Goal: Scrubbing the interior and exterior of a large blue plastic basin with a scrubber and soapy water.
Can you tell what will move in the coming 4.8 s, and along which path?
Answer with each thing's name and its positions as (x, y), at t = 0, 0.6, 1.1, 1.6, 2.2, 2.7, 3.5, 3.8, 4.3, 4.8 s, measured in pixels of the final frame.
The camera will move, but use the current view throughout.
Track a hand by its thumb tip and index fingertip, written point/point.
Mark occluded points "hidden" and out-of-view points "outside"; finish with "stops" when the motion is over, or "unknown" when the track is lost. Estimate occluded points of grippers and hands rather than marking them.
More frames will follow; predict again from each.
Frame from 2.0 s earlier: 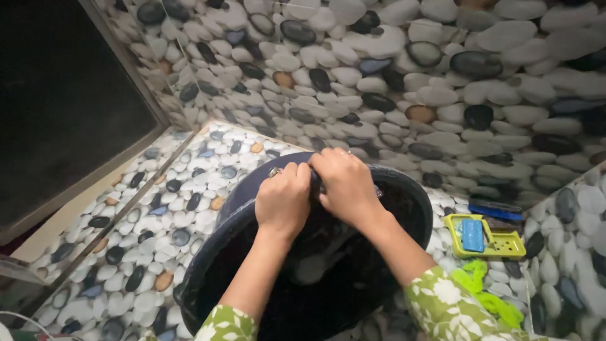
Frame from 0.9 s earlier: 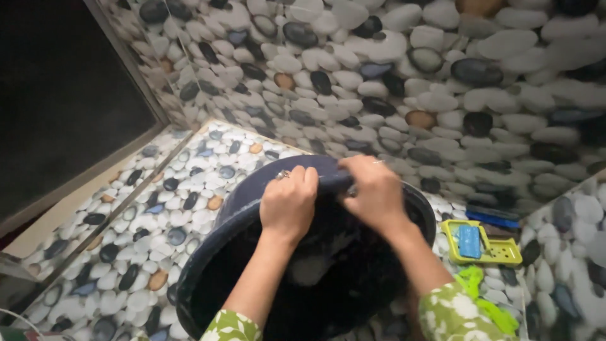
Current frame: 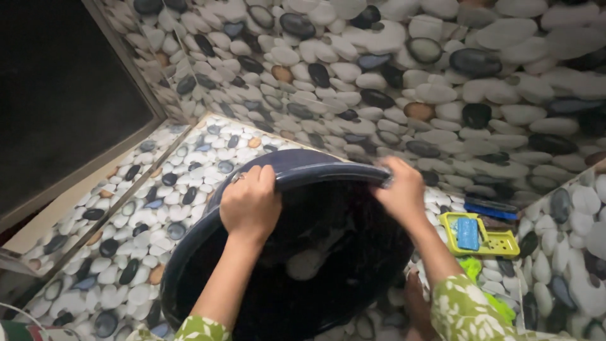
large dark blue plastic basin: (292, 246) (291, 249) (276, 245) (305, 251) (308, 253) (296, 252) (296, 249) (301, 249) (288, 249) (286, 249)
steel wool scrubber: (386, 179) hidden hidden (380, 191) hidden hidden hidden hidden hidden hidden
left hand: (271, 184)/(269, 183) (274, 182)/(266, 180) (263, 192)/(251, 181) (297, 189)/(292, 187) (308, 186)/(308, 189) (278, 191)/(272, 190) (277, 193)/(276, 195) (288, 190)/(288, 193) (258, 199)/(248, 199) (250, 198)/(234, 198)
right hand: (371, 182)/(375, 163) (337, 174)/(341, 156) (371, 190)/(369, 174) (321, 191)/(319, 177) (391, 192)/(392, 174) (372, 189)/(375, 173) (358, 188)/(361, 171) (365, 188)/(362, 166) (395, 208)/(397, 192) (364, 188)/(364, 169)

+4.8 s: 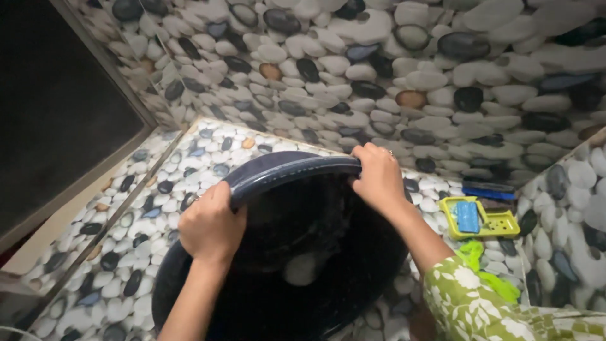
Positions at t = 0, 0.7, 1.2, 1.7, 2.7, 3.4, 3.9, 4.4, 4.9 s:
large dark blue plastic basin: (282, 248) (291, 250) (293, 246) (325, 254) (318, 253) (341, 205) (343, 224) (331, 234) (321, 230)
steel wool scrubber: hidden hidden hidden (390, 200) hidden hidden hidden (334, 273) (247, 199)
left hand: (242, 199)/(226, 200) (265, 192)/(254, 197) (269, 192)/(261, 192) (296, 199)/(290, 171) (283, 192)/(279, 189) (309, 183)/(309, 194) (264, 225)/(220, 221) (224, 211)/(251, 212) (203, 206)/(241, 204)
right hand: (358, 180)/(356, 161) (333, 183)/(326, 160) (370, 177)/(372, 162) (336, 182)/(323, 167) (389, 172)/(384, 155) (403, 194)/(399, 186) (333, 287)/(331, 265) (315, 283)/(327, 249) (247, 209)/(241, 190)

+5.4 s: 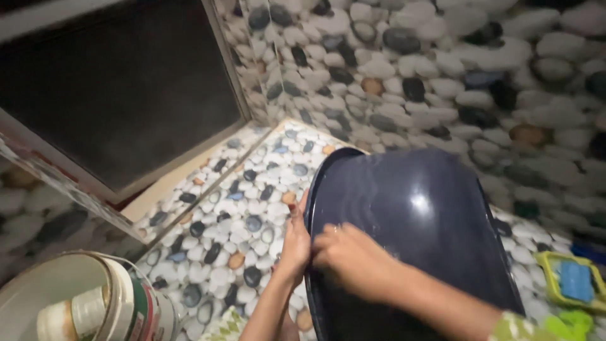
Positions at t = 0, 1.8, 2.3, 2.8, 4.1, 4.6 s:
large dark blue plastic basin: (412, 246) hidden hidden (357, 239) (438, 256) (441, 261)
steel wool scrubber: hidden hidden (600, 310) outside hidden hidden
right hand: (331, 272)/(320, 270) outside (593, 317)/(598, 302) outside (351, 222)/(357, 182) (344, 222)/(351, 191)

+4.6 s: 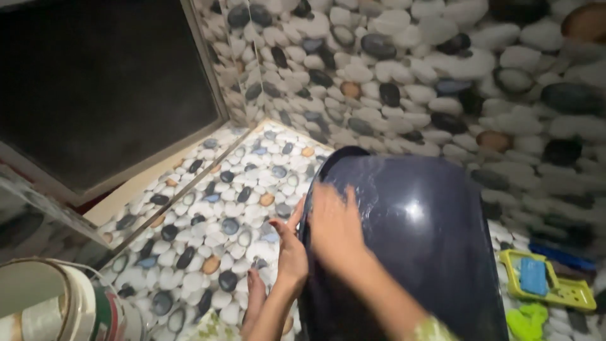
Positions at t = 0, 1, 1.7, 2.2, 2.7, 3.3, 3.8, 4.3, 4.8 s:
large dark blue plastic basin: (402, 248) (399, 269) (407, 265) (410, 257) (414, 252) (410, 253) (421, 257) (424, 235) (414, 217)
steel wool scrubber: hidden hidden hidden hidden hidden hidden (338, 295) (400, 149) (362, 172)
left hand: (274, 221)/(305, 200) (268, 219)/(304, 198) (275, 214)/(306, 197) (280, 214)/(307, 195) (282, 216)/(309, 201) (276, 208)/(311, 223) (308, 216)/(331, 239) (326, 249)/(342, 247) (334, 250)/(336, 261)
right hand: (314, 216)/(321, 186) (310, 223)/(313, 192) (315, 200)/(319, 177) (317, 191)/(323, 166) (319, 196)/(322, 167) (322, 299)/(311, 271) (355, 322)/(346, 304) (390, 159)/(401, 139) (358, 189)/(363, 157)

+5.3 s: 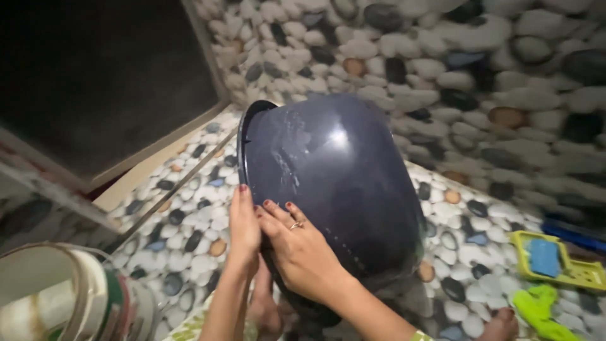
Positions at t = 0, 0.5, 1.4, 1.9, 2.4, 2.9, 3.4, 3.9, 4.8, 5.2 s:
large dark blue plastic basin: (331, 199) (348, 210) (369, 226) (371, 227) (376, 226) (377, 231) (384, 229) (381, 229) (373, 229) (374, 232)
left hand: (246, 192)/(265, 193) (255, 202)/(273, 208) (245, 205)/(273, 199) (247, 214)/(283, 201) (258, 213)/(289, 201) (257, 213)/(292, 199) (263, 209)/(293, 198) (265, 208)/(296, 200) (254, 206)/(292, 199) (255, 206)/(293, 195)
right hand: (273, 244)/(261, 215) (267, 170)/(272, 147) (273, 216)/(274, 184) (276, 230)/(272, 204) (291, 236)/(289, 199) (286, 218)/(288, 181) (273, 198)/(303, 153) (290, 184)/(295, 148) (288, 249)/(281, 209) (285, 209)/(288, 174)

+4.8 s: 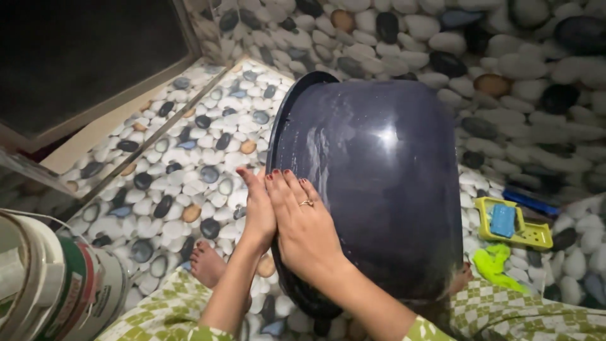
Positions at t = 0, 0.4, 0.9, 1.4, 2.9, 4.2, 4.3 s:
large dark blue plastic basin: (367, 194) (367, 197) (370, 199) (376, 190) (387, 205) (403, 225) (406, 225)
left hand: (241, 169)/(281, 163) (242, 169)/(281, 159) (234, 173)/(279, 159) (238, 167)/(277, 157) (273, 171)/(288, 192) (254, 183)/(300, 185) (254, 182)/(299, 185)
right hand: (280, 214)/(273, 172) (277, 172)/(280, 134) (273, 154)/(279, 115) (286, 251)/(277, 215) (307, 138)/(319, 125) (294, 208)/(297, 179) (294, 193)/(300, 170)

